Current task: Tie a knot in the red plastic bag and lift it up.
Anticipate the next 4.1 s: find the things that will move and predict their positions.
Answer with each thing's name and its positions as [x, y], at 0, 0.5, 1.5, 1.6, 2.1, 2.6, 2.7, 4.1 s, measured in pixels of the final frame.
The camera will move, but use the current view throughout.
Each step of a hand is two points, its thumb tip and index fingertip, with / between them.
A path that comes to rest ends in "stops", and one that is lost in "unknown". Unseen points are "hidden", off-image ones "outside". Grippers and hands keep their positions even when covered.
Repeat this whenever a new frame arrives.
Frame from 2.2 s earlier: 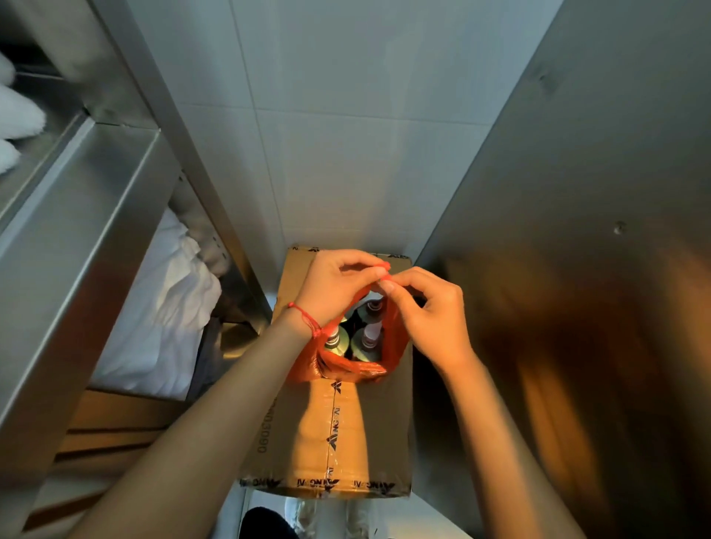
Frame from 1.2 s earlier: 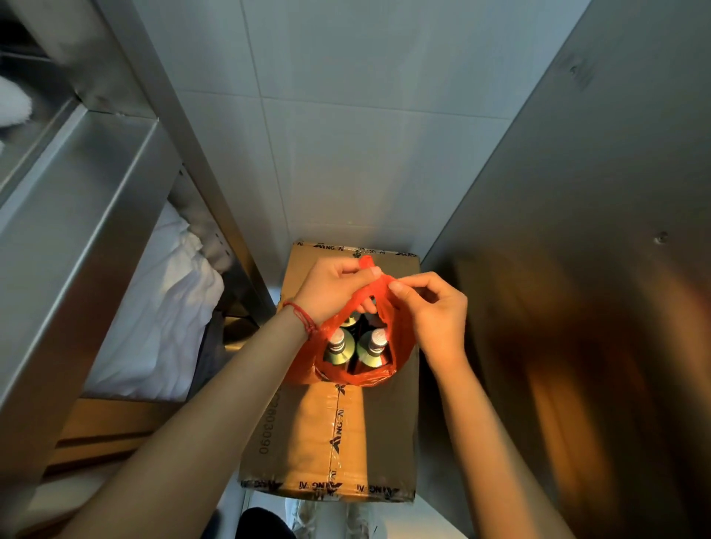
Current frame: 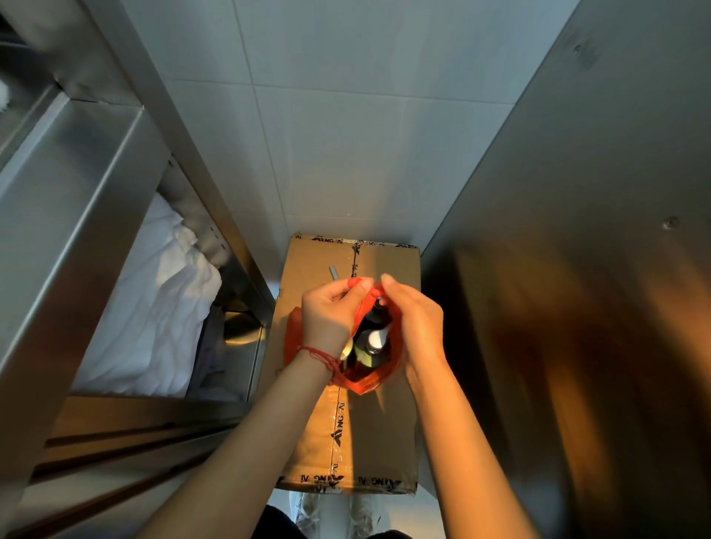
red plastic bag of pump bottles: [353, 342] [353, 331] [359, 333] [360, 333] [363, 346] [364, 390] [366, 410] outside
left hand: [368, 281]/[369, 275] [309, 283]/[318, 293] [365, 273]/[370, 261] [372, 269]/[376, 254] [378, 275]/[382, 271] [400, 283]/[410, 267] [402, 291]/[412, 273] unknown
right hand: [376, 283]/[374, 288] [420, 293]/[416, 296] [387, 266]/[386, 267] [378, 266]/[378, 262] [377, 271]/[376, 261] [367, 323]/[364, 321] [366, 333]/[368, 345] unknown

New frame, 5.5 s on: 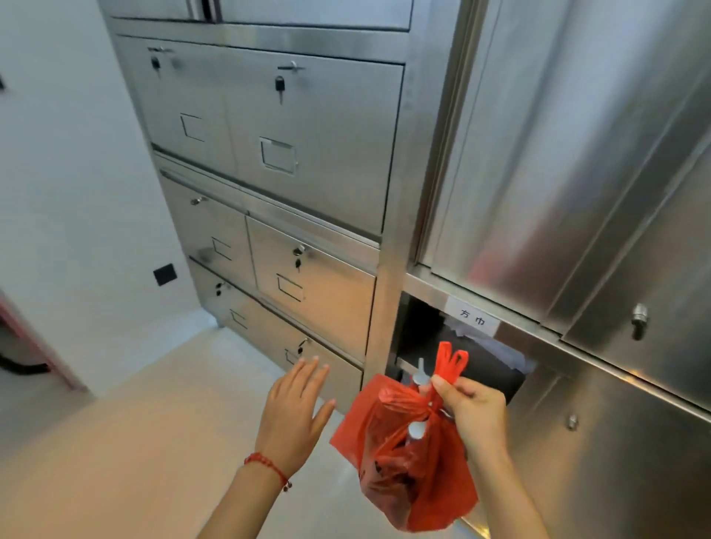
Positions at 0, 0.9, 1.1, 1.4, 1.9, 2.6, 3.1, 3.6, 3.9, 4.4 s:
red plastic bag of pump bottles: [408, 447] [209, 324] [195, 299] [171, 273] [143, 245] [143, 255] [157, 288] [164, 314] [166, 326] [170, 328]
left hand: [335, 384]/[322, 384] [151, 297]/[147, 318] [143, 282]/[137, 303] [121, 256]/[113, 272] [98, 237]/[97, 258] [111, 256]/[106, 263] [119, 284]/[115, 297] [135, 312]/[131, 322] [141, 334]/[133, 331] [149, 335]/[143, 336]
right hand: [431, 378]/[424, 382] [207, 284]/[203, 287] [190, 267]/[187, 270] [170, 244]/[165, 244] [150, 228]/[146, 228] [152, 249]/[147, 244] [165, 282]/[163, 281] [171, 308]/[170, 307] [173, 318]/[173, 319] [177, 320]/[178, 319]

